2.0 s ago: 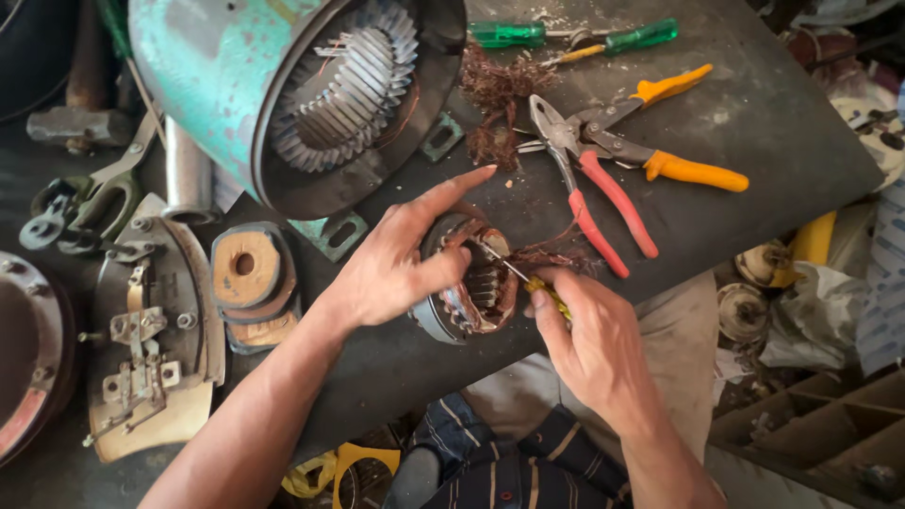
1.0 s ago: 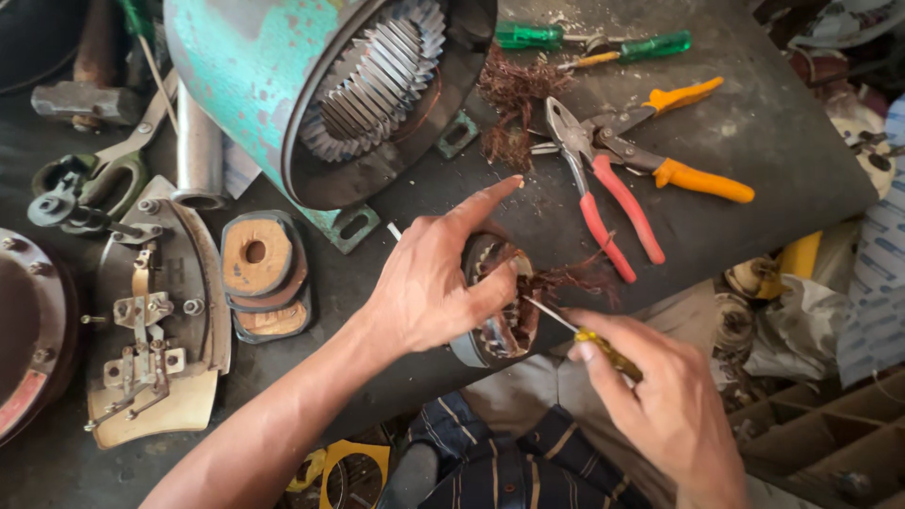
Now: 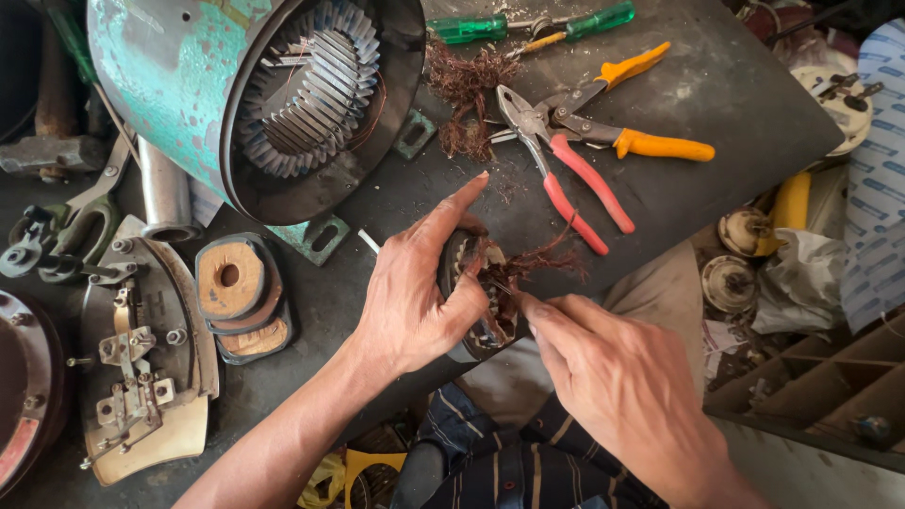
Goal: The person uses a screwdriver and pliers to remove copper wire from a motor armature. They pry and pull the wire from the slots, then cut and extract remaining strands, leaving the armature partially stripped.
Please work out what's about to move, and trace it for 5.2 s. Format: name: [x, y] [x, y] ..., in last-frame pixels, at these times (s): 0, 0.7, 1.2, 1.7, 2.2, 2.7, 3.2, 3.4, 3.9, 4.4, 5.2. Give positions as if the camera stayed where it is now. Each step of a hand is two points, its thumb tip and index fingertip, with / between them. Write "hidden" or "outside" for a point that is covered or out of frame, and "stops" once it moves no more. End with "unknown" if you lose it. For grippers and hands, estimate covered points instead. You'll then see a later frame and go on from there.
small motor stator with copper windings: [481, 293] [467, 286] [457, 297] [450, 299] [446, 297] [444, 293] [451, 298] [456, 301] [465, 307] stops
small yellow-handled screwdriver: [534, 310] [522, 300] [513, 313] [511, 308] [504, 311] [502, 295] [598, 290] [577, 332] [541, 325] [538, 346] [546, 316]
left hand: [466, 284]/[478, 177] [449, 275]/[462, 172] [444, 283]/[453, 177] [434, 286]/[446, 179] [417, 278]/[431, 173] [406, 270]/[433, 166] [427, 277]/[460, 171] [430, 286]/[469, 175] [446, 303]/[489, 192] [455, 300]/[488, 190] [449, 281]/[480, 185]
right hand: [544, 334]/[523, 297] [523, 334]/[503, 287] [517, 354]/[505, 308] [517, 351]/[500, 302] [514, 345]/[490, 284] [510, 306]/[504, 278] [606, 307]/[598, 270] [592, 355]/[581, 327] [528, 348]/[508, 311] [526, 362]/[509, 335] [552, 341]/[534, 306]

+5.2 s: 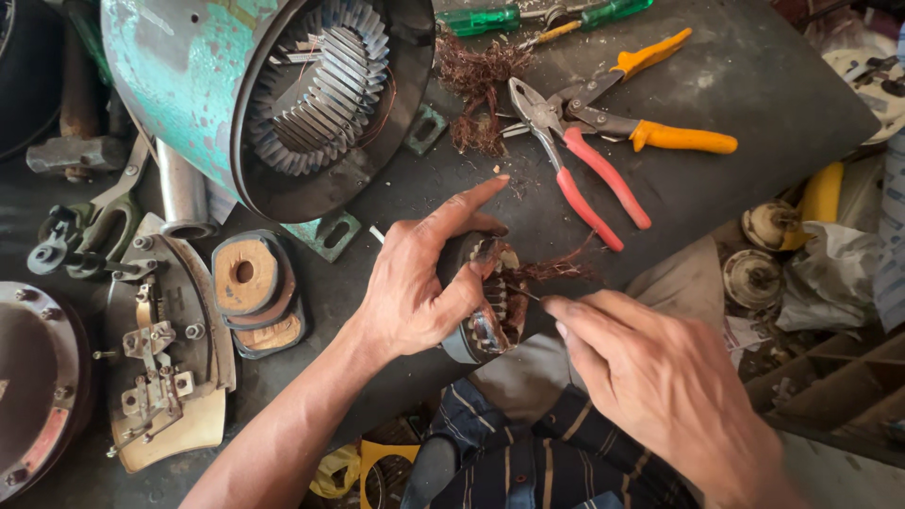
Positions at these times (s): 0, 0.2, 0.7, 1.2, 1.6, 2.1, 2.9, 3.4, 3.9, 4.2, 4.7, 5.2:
small motor stator with copper windings: [484, 298] [485, 297] [492, 296] [494, 289] [491, 292] [473, 297] [465, 275] [497, 275] [529, 275] [517, 267] [521, 268] [525, 271]
small yellow-handled screwdriver: [563, 311] [556, 308] [561, 296] [553, 297] [547, 298] [528, 284] [642, 323] [701, 314] [708, 291] [672, 289] [568, 289] [566, 322]
left hand: [464, 275]/[495, 179] [470, 276]/[498, 173] [477, 268]/[496, 176] [476, 259]/[480, 172] [459, 266]/[466, 166] [426, 271]/[444, 169] [466, 264]/[423, 170] [534, 220]/[496, 162] [574, 235]/[571, 156] [548, 209]/[493, 160] [562, 241]/[513, 149] [588, 242]/[543, 142]
right hand: [569, 336]/[550, 300] [560, 330]/[546, 293] [564, 323]/[555, 286] [563, 315]/[547, 288] [556, 333]/[531, 284] [540, 302]/[507, 262] [642, 330]/[634, 307] [693, 321]/[695, 294] [715, 297]/[696, 270] [683, 300]/[664, 274] [548, 313]/[548, 271] [555, 333]/[548, 291]

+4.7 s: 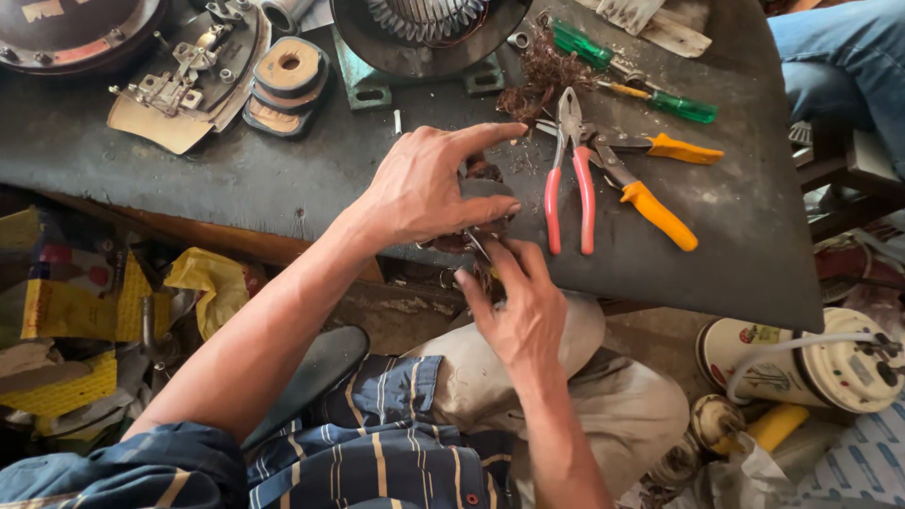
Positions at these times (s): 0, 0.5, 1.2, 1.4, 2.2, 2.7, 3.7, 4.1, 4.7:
small motor stator with copper windings: [467, 212] [468, 217] [471, 219] [472, 217] [478, 213] [481, 214] [456, 199] [444, 190] [437, 185]
small yellow-handled screwdriver: [492, 266] [474, 294] [505, 273] [505, 270] [512, 271] [519, 271] [491, 273] [486, 265] [485, 250]
left hand: [508, 210]/[519, 121] [526, 225]/[543, 132] [526, 225]/[547, 155] [533, 221]/[545, 154] [539, 211]/[543, 147] [537, 226]/[561, 146] [494, 193]/[525, 121] [483, 176]/[511, 115] [469, 148]/[494, 107]
right hand: [465, 274]/[488, 241] [461, 300]/[478, 259] [505, 282]/[501, 258] [504, 287]/[502, 260] [506, 277]/[513, 266] [508, 271]/[514, 261] [483, 273]/[490, 260] [478, 264]/[488, 256] [465, 246]/[487, 237]

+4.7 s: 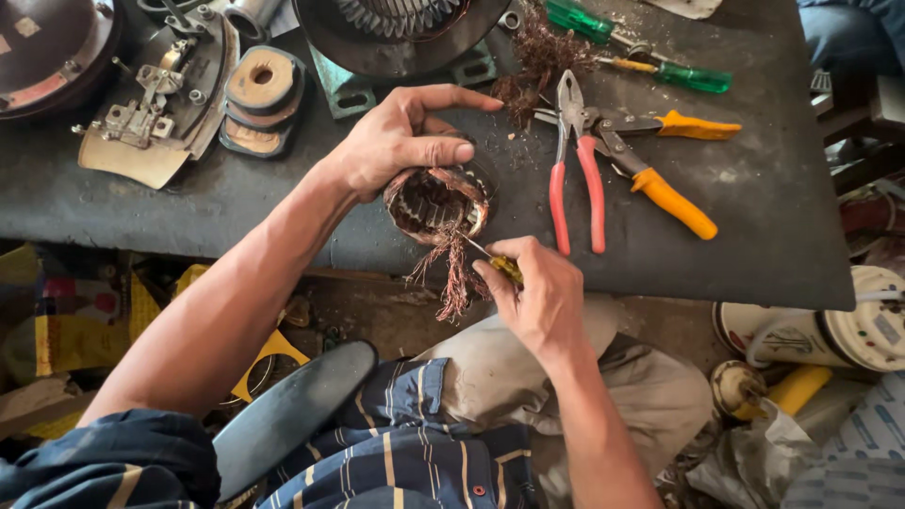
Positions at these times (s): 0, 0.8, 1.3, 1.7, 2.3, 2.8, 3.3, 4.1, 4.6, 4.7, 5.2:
small motor stator with copper windings: [440, 198] [435, 197] [448, 206] [451, 209] [466, 209] [474, 218] [473, 216] [473, 215] [474, 224] stops
small yellow-handled screwdriver: [496, 262] [490, 247] [489, 251] [487, 254] [497, 273] [533, 280] [506, 268] [537, 286] [523, 287] stops
left hand: [471, 159]/[494, 107] [456, 160]/[482, 104] [486, 205]/[508, 127] [478, 210]/[518, 120] [507, 200]/[515, 127] [532, 198]/[528, 126] [528, 195]/[520, 127] [517, 209]/[521, 127] [515, 225]/[522, 137] [521, 223]/[526, 133] [513, 225]/[518, 136]
right hand: [475, 258]/[497, 248] [474, 250]/[492, 236] [520, 202]/[525, 203] [515, 195]/[525, 189] [490, 280]/[495, 255] [534, 288]/[541, 265] [482, 262]/[488, 246] [525, 300]/[538, 271] [523, 295]/[519, 269] [526, 294]/[521, 269] [534, 289]/[522, 265]

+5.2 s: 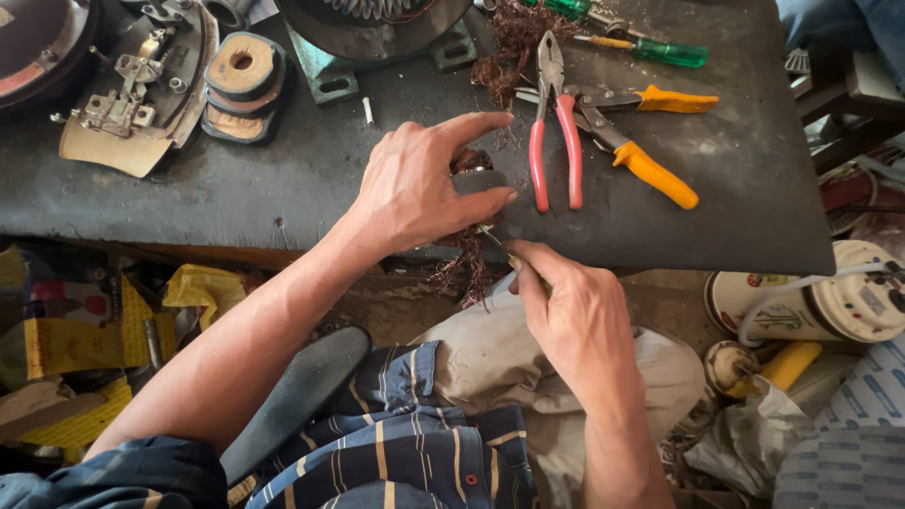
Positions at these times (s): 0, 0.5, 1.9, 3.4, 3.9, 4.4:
small motor stator with copper windings: [461, 202] [470, 208] [454, 193] [432, 180] [412, 175] [428, 179]
small yellow-handled screwdriver: [513, 260] [524, 251] [505, 253] [501, 253] [481, 234] [556, 166]
left hand: [501, 201]/[502, 113] [511, 209]/[526, 124] [497, 192]/[506, 108] [463, 145]/[477, 89] [421, 131]/[458, 92] [457, 133]/[474, 93]
right hand: [525, 264]/[512, 241] [522, 246]/[518, 244] [509, 262]/[507, 243] [502, 247]/[500, 239] [465, 247]/[494, 227] [553, 172]/[571, 153]

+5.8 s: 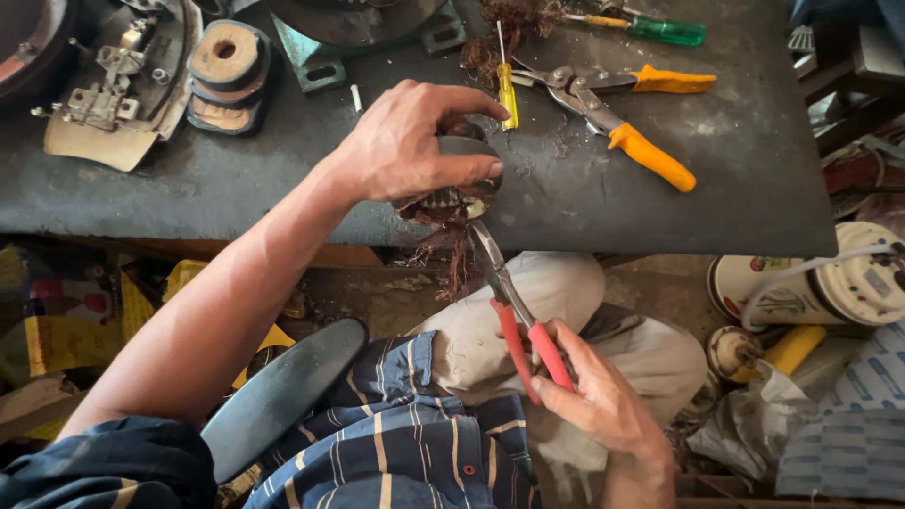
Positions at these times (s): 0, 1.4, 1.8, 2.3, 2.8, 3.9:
small motor stator with copper windings: [447, 178] [460, 183] [452, 177] [446, 158] [463, 182] [428, 151]
red-handled pliers: [515, 307] [528, 288] [518, 281] [515, 276] [537, 284] [499, 254]
left hand: [488, 174]/[497, 110] [509, 188]/[516, 116] [510, 163]/[511, 96] [501, 133]/[500, 92] [525, 194]/[537, 115] [474, 113]/[491, 75]
right hand: [543, 391]/[526, 342] [567, 348]/[551, 311] [557, 348]/[543, 323] [567, 355]/[545, 316] [593, 357]/[565, 322] [518, 291]/[521, 279]

